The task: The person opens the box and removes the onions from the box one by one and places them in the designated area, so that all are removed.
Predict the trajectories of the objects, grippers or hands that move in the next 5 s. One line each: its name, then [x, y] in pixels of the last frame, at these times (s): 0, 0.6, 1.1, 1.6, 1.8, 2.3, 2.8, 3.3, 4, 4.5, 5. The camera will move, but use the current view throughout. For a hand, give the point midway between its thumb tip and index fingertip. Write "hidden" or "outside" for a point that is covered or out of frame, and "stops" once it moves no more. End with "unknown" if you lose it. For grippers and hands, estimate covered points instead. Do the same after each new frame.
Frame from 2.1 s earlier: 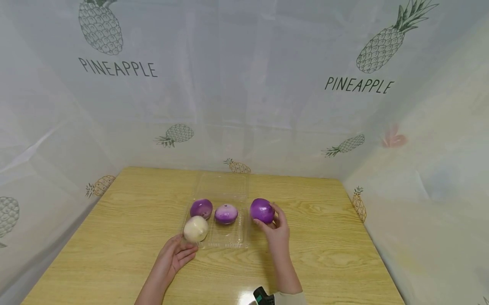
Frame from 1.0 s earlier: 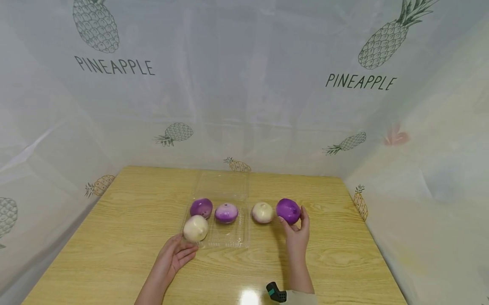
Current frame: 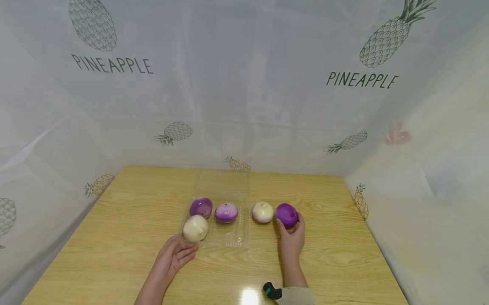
right hand: [292, 218] [291, 220] [291, 219] [290, 218] [290, 219] [290, 220] [292, 224] [281, 223] [242, 228] [222, 231] [209, 232]

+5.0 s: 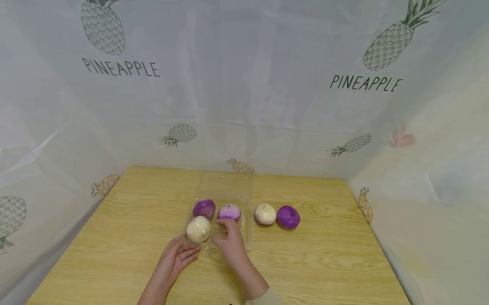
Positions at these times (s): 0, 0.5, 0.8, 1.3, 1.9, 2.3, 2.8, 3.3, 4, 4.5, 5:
white onion: [199, 230] [199, 230] [199, 230] [198, 230] [199, 227] [203, 223] [212, 219] [232, 214] [256, 215] [272, 217] [286, 220]
right hand: [212, 233] [205, 234] [203, 235] [202, 233] [203, 232] [207, 227] [216, 224] [237, 218] [261, 219] [281, 219] [297, 221]

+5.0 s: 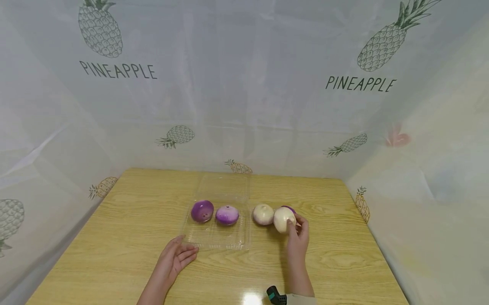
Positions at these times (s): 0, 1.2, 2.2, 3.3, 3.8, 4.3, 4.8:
white onion: [284, 220] [313, 220] [312, 216] [310, 219] stops
right hand: [294, 221] [325, 221] [324, 215] [319, 218] [321, 217] stops

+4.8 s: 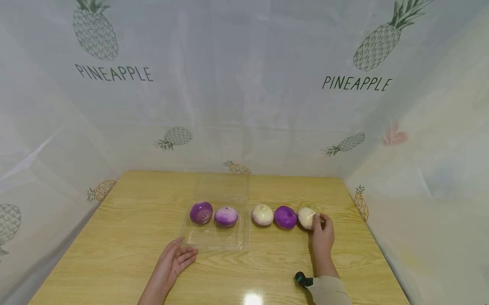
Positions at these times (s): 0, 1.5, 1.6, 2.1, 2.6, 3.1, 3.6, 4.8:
right hand: [323, 216] [259, 214] [254, 215] [233, 221] [222, 221] [219, 223] [220, 225] [226, 215]

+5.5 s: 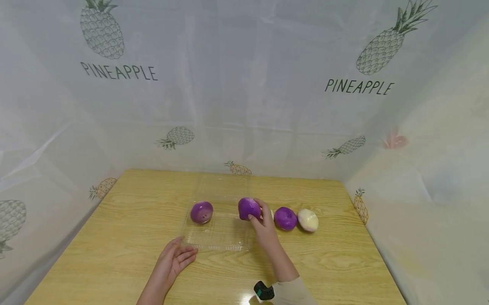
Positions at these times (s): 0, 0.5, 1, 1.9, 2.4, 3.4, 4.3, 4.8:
purple onion with pale top: [249, 209] [266, 209] [280, 212] [308, 216] [321, 217] [330, 217] [332, 223] [331, 222]
right hand: [253, 209] [272, 209] [287, 212] [315, 216] [325, 221] [337, 220] [341, 225] [338, 224]

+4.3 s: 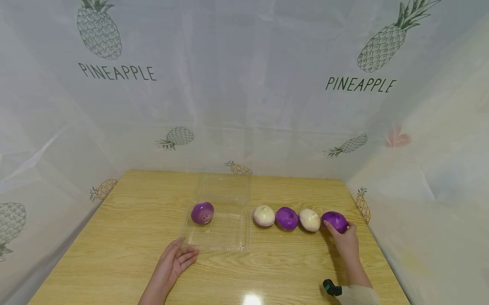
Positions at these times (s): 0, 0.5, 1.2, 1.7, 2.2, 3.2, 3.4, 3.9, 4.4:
right hand: [343, 225] [340, 224] [340, 227] [340, 230] [343, 229] [310, 216] [297, 217] [269, 217] [242, 213]

